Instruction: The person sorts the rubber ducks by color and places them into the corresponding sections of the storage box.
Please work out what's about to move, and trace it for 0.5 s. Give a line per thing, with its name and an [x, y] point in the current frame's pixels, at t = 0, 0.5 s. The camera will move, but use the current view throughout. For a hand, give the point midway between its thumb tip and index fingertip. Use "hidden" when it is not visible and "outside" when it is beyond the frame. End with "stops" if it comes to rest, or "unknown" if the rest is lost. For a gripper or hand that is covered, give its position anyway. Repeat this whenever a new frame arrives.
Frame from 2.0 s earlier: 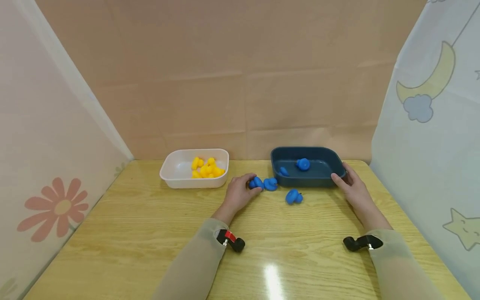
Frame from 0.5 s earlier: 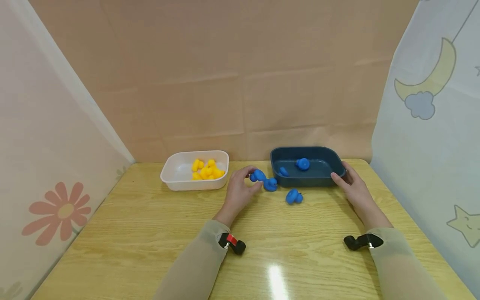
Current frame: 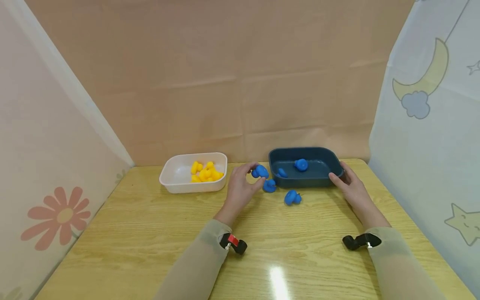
blue rubber duck: [260, 172] [269, 163]
left hand: [267, 173] [276, 164]

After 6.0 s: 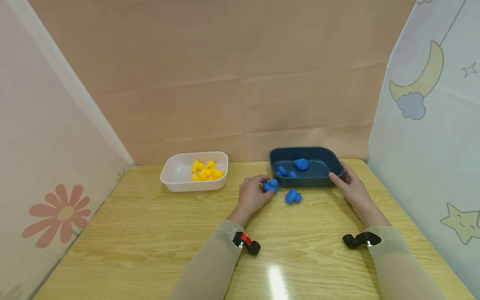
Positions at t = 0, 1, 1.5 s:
blue rubber duck: [271, 186] [273, 185] [272, 174]
left hand: [276, 186] [279, 188] [277, 176]

